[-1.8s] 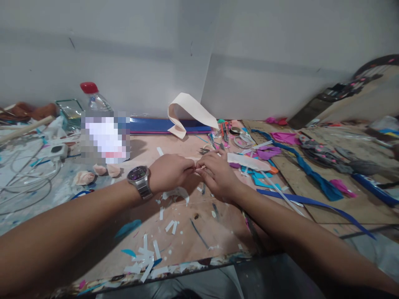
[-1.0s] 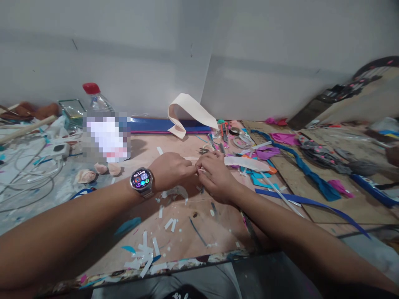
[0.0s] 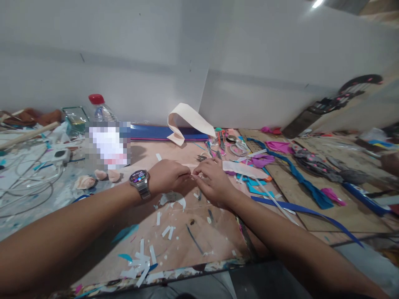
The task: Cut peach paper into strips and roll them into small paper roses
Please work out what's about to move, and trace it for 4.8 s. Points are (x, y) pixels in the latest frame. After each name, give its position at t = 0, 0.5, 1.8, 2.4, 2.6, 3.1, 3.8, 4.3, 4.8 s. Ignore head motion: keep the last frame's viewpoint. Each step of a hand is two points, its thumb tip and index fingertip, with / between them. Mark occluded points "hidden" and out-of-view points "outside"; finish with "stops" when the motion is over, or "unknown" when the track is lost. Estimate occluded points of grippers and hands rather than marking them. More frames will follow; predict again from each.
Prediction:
left hand: (191, 177)/(183, 181) (198, 175)/(188, 187) (201, 174)/(192, 189) (198, 176)/(193, 190) (198, 178)/(193, 190) (198, 173)/(194, 187) (190, 177)/(185, 183) (193, 177)/(185, 182) (194, 178)/(184, 186)

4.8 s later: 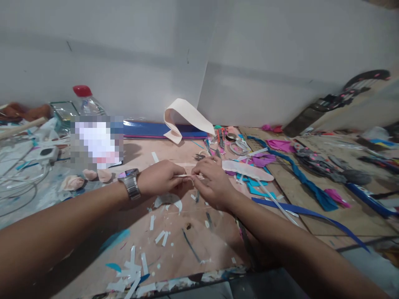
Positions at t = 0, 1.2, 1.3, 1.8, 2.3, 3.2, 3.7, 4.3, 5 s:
left hand: (192, 179)/(180, 187) (194, 181)/(189, 190) (193, 176)/(188, 188) (190, 177)/(182, 186) (188, 177)/(181, 179) (186, 179)/(179, 186) (192, 183)/(188, 192) (191, 175)/(184, 183) (189, 176)/(186, 178)
right hand: (193, 177)/(194, 180) (191, 178)/(185, 179) (191, 178)/(186, 179) (189, 176)/(190, 177) (193, 174)/(193, 177) (192, 175)/(193, 178) (190, 176)/(187, 178) (189, 176)/(187, 176) (193, 174)/(193, 177)

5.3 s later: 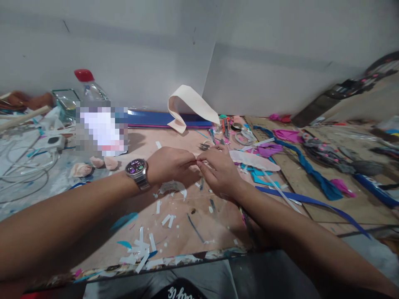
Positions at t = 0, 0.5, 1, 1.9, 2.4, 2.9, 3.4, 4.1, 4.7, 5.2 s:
left hand: (195, 163)/(190, 165) (194, 161)/(188, 166) (193, 164)/(186, 168) (200, 159)/(194, 174) (196, 162)/(192, 167) (198, 161)/(191, 171) (199, 162)/(189, 173) (192, 166)/(190, 168) stops
right hand: (199, 161)/(197, 164) (197, 162)/(197, 164) (197, 163)/(197, 165) (196, 164)/(196, 164) (194, 163)/(195, 164) (196, 163)/(197, 165) (195, 167)/(194, 167) stops

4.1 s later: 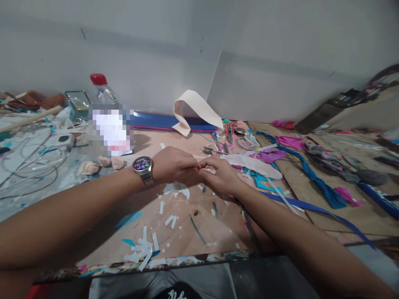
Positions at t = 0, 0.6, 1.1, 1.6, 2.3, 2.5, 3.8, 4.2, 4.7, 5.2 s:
left hand: (196, 168)/(194, 171) (199, 171)/(194, 169) (194, 168)/(193, 168) (202, 163)/(189, 179) (200, 165)/(191, 171) (200, 157)/(191, 176) (197, 165)/(190, 172) (200, 161)/(192, 174) (200, 166)/(190, 174) (200, 164)/(192, 171)
right hand: (198, 170)/(197, 171) (196, 170)/(198, 171) (197, 170)/(197, 172) (196, 171)/(196, 173) (197, 168)/(198, 170) (196, 169)/(197, 171) (197, 168)/(196, 167) (199, 165)/(199, 166) (200, 165)/(202, 167) (200, 165)/(203, 166)

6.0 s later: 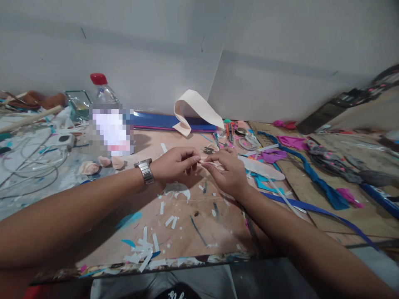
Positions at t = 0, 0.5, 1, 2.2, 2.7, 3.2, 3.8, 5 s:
left hand: (204, 158)/(198, 168) (201, 163)/(199, 166) (199, 165)/(198, 167) (207, 158)/(199, 167) (208, 164)/(198, 166) (207, 161)/(201, 164) (205, 158)/(197, 172) (203, 165)/(203, 165)
right hand: (202, 163)/(205, 165) (202, 164)/(205, 166) (201, 165)/(204, 167) (209, 163)/(207, 164) (211, 161)/(210, 163) (208, 163)/(207, 165) stops

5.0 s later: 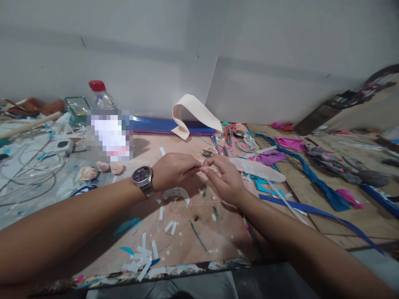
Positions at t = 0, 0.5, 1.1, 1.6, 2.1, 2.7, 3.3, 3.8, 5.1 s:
left hand: (201, 169)/(201, 169) (200, 171)/(198, 173) (199, 171)/(198, 172) (201, 171)/(196, 177) (208, 168)/(200, 179) (209, 167)/(198, 175) (200, 168)/(198, 173) (201, 172)/(197, 174) (199, 174)/(197, 177)

